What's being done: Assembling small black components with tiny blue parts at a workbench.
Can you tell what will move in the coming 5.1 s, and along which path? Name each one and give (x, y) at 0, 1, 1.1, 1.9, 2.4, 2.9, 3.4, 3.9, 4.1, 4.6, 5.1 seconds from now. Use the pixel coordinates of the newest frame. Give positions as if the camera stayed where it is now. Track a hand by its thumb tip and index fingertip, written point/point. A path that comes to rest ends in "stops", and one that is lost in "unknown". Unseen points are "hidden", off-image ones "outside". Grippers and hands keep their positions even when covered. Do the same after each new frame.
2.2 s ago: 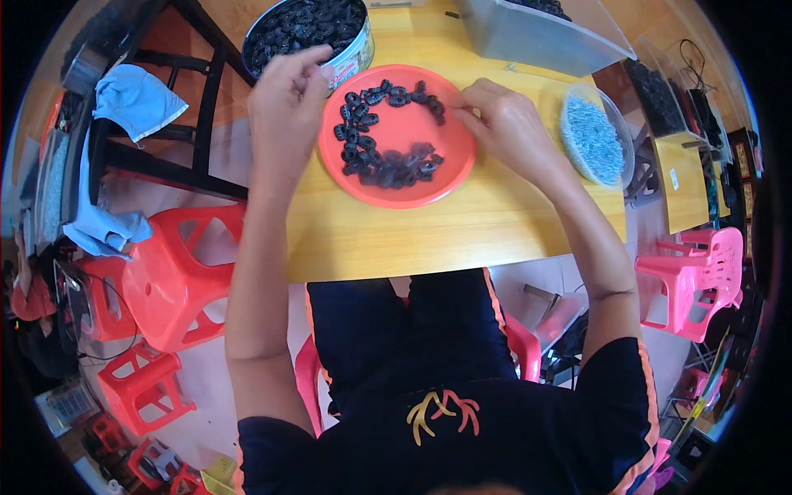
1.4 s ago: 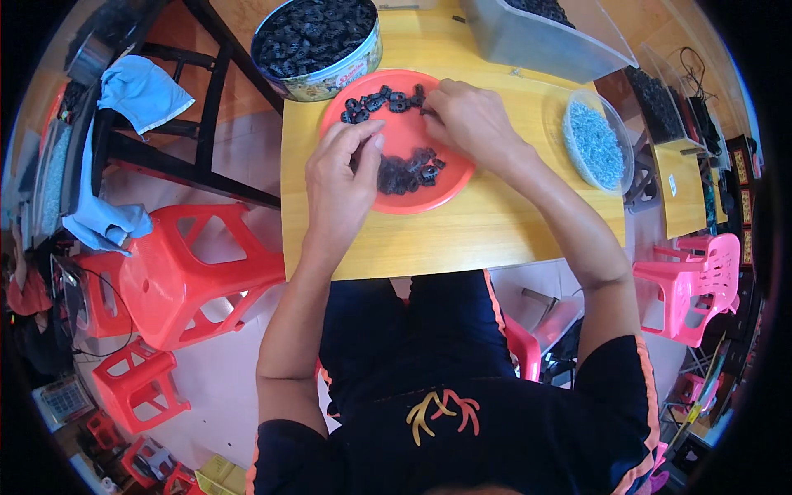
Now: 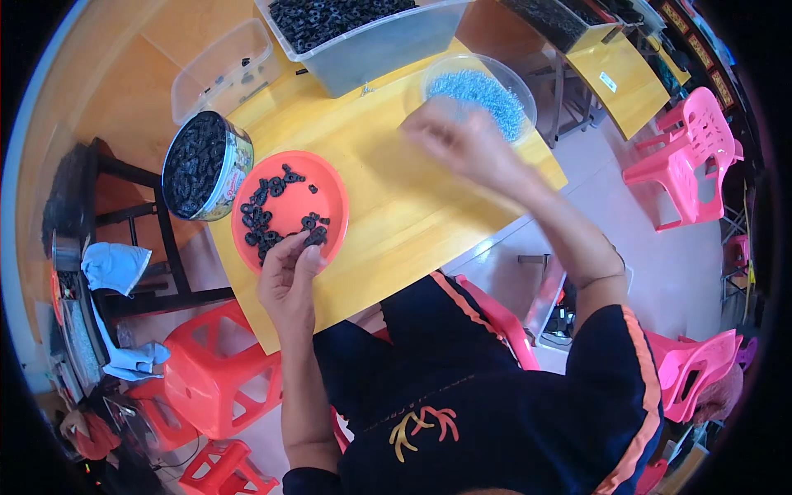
clear round bowl of tiny blue parts: (480, 99) (480, 99) (480, 99) (482, 100) (452, 84) (465, 89) (460, 84) (447, 116) stops
black oval plastic component: (306, 241) (294, 246) (293, 245) (283, 234) (281, 248) (250, 239) (298, 207) (305, 222) (332, 224) (346, 226) (378, 262)
tiny blue metal spring: hidden hidden hidden hidden hidden hidden hidden hidden (381, 191) (351, 224) (382, 257)
left hand: (311, 251)/(305, 235) (297, 251)/(291, 237) (296, 253)/(290, 239) (281, 242)/(276, 230) (282, 257)/(277, 244) (251, 249)/(247, 239) (296, 217)/(291, 206) (309, 230)/(304, 220) (324, 237)/(319, 218) (343, 240)/(339, 218) (377, 269)/(375, 255)
right hand: (415, 138)/(411, 130) (460, 108)/(457, 104) (461, 109)/(457, 105) (522, 74)/(519, 69) (455, 133)/(448, 117) (432, 141)/(439, 139) (450, 129)/(452, 119) (432, 176)/(432, 167) (396, 196)/(391, 186) (363, 223)/(357, 213) (393, 261)/(390, 255)

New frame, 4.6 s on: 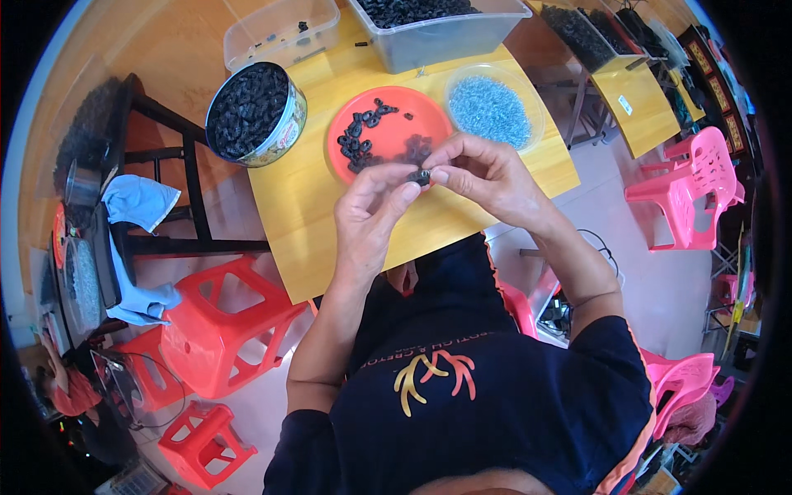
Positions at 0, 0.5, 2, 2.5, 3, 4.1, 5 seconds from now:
black oval plastic component: (420, 177) (432, 217) (394, 194) (380, 180) (379, 180) (396, 211) (411, 203)
small black plastic insert: (408, 116) (408, 116) (408, 116) (399, 141) (385, 175) (402, 210) hidden
tiny blue metal spring: (426, 176) (437, 213) hidden hidden hidden hidden hidden
left hand: (413, 189)/(411, 170) (428, 224)/(427, 211) (391, 201)/(390, 190) (374, 188)/(375, 177) (373, 187)/(375, 176) (394, 217)/(392, 206) (414, 211)/(407, 192)
right hand: (439, 175)/(431, 168) (448, 216)/(446, 210) (413, 114)/(425, 111) (408, 119)/(406, 112) (391, 170)/(380, 164) (405, 210)/(415, 210) (420, 192)/(411, 202)

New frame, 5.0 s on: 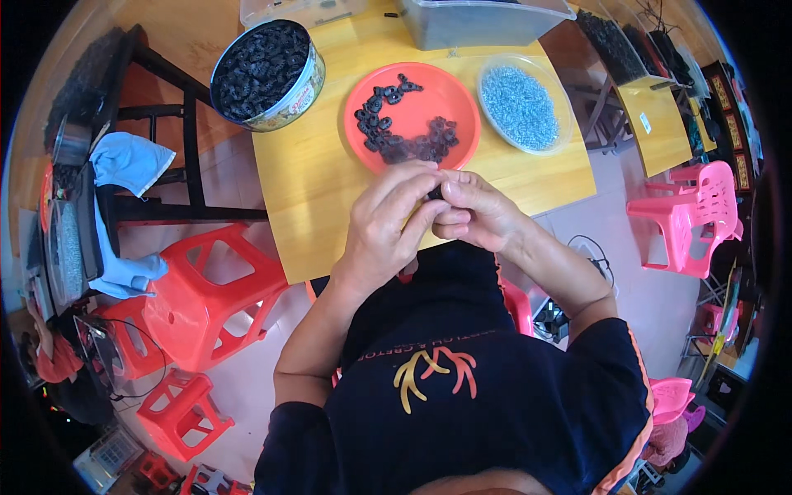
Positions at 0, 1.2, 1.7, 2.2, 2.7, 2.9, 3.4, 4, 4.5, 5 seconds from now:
black oval plastic component: (437, 192) (283, 74) hidden hidden hidden hidden hidden hidden hidden hidden
black oval plastic component: hidden hidden (366, 120) (414, 133) (399, 144) (397, 145) (404, 147) (409, 151) stops
left hand: (438, 201)/(435, 179) (298, 78)/(287, 56) (365, 131)/(360, 110) (411, 141)/(409, 127) (399, 151)/(395, 139) (398, 152)/(394, 139) (404, 155)/(400, 144) (411, 158)/(408, 146) stops
right hand: (448, 181)/(436, 191) (429, 122)/(424, 112) (399, 125)/(396, 115) (432, 127)/(421, 123) (512, 95)/(511, 90) (553, 94)/(550, 91) (547, 103)/(545, 97) (545, 96)/(543, 98) (542, 99)/(540, 99) (521, 81)/(518, 75)

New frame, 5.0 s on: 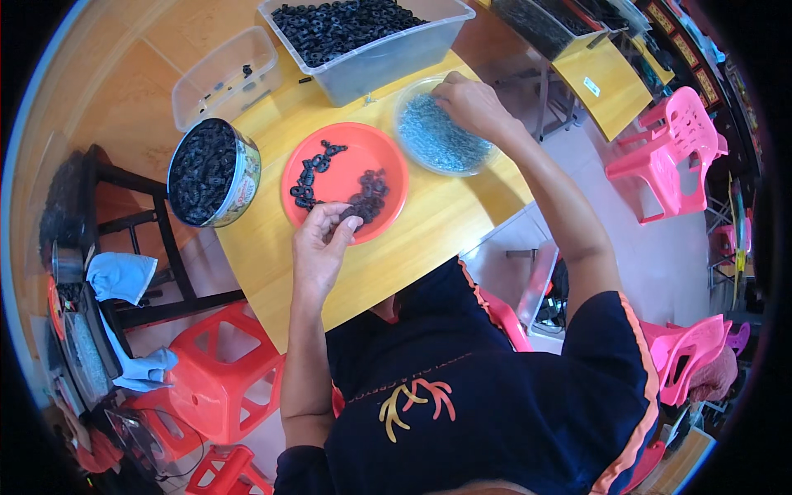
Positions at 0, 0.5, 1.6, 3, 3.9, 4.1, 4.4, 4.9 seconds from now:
black oval plastic component: (350, 213) (348, 215) (358, 209) (423, 99) (424, 101) (437, 106) (441, 110) (435, 104)
left hand: (353, 219)/(348, 208) (351, 222)/(345, 210) (360, 213)/(356, 205) (434, 104)/(428, 101) (430, 108)/(425, 100) (438, 113)/(434, 101) (445, 118)/(441, 105) (444, 112)/(437, 102)
right hand: (442, 101)/(438, 96) (443, 106)/(441, 103) (447, 104)/(441, 99) (457, 106)/(454, 90) (469, 97)/(466, 76) (470, 94)/(466, 73) (467, 96)/(460, 76) (458, 101)/(453, 80)

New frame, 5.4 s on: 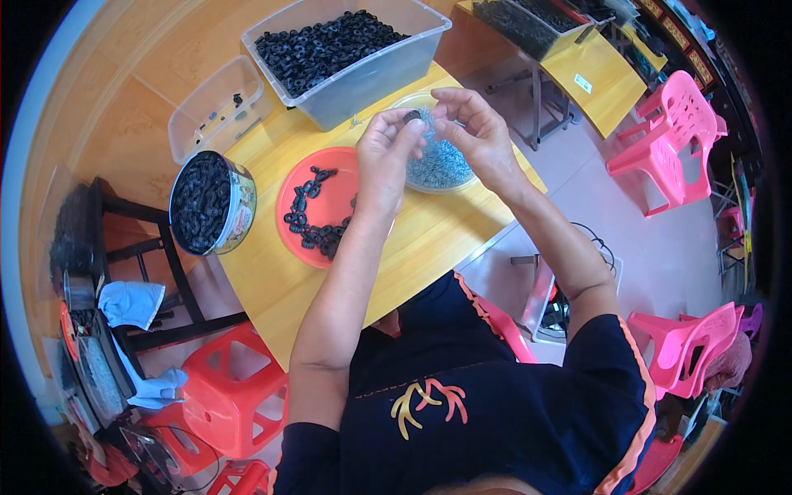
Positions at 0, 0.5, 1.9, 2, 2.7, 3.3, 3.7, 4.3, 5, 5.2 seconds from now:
black oval plastic component: (412, 118) (415, 120) (390, 267) (375, 290) (320, 252) (332, 241) (331, 240) (330, 239) (339, 253) (340, 249)
small black plastic insert: hidden hidden hidden hidden (350, 199) (337, 237) (337, 238) (334, 236) (345, 251) (346, 247)
left hand: (419, 123)/(415, 114) (421, 125)/(415, 115) (395, 268)/(392, 258) (383, 299)/(381, 287) (322, 260)/(323, 245) (326, 248)/(331, 232) (326, 247)/(334, 233) (329, 247)/(329, 228) (337, 258)/(337, 244) (340, 256)/(340, 244)
right hand: (439, 120)/(434, 97) (435, 126)/(430, 113) (396, 264)/(389, 251) (380, 258)/(377, 248) (356, 199)/(354, 193) (342, 235)/(339, 231) (347, 239)/(342, 234) (341, 233)/(338, 231) (353, 251)/(352, 245) (353, 249)/(354, 243)

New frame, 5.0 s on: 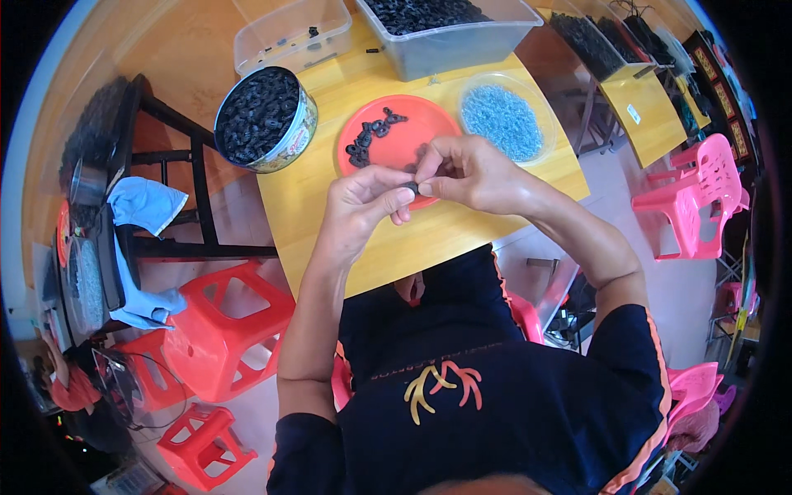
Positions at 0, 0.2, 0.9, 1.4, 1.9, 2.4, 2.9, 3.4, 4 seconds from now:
black oval plastic component: (411, 188) (412, 185) (419, 169) (424, 170) (430, 172) (433, 169) (437, 174) (252, 117) hidden
left hand: (408, 192)/(411, 179) (411, 192)/(412, 180) (415, 177)/(416, 162) (422, 179)/(424, 158) (426, 180)/(432, 154) (430, 180)/(432, 158) (431, 183)/(434, 164) (267, 120)/(256, 105) (366, 161)/(364, 144)
right hand: (426, 190)/(425, 183) (425, 188)/(427, 183) (433, 164)/(432, 162) (443, 158)/(421, 163) (451, 163)/(414, 161) (451, 152)/(414, 156) (455, 165)/(418, 163) (428, 124)/(424, 120) (400, 142)/(395, 128)

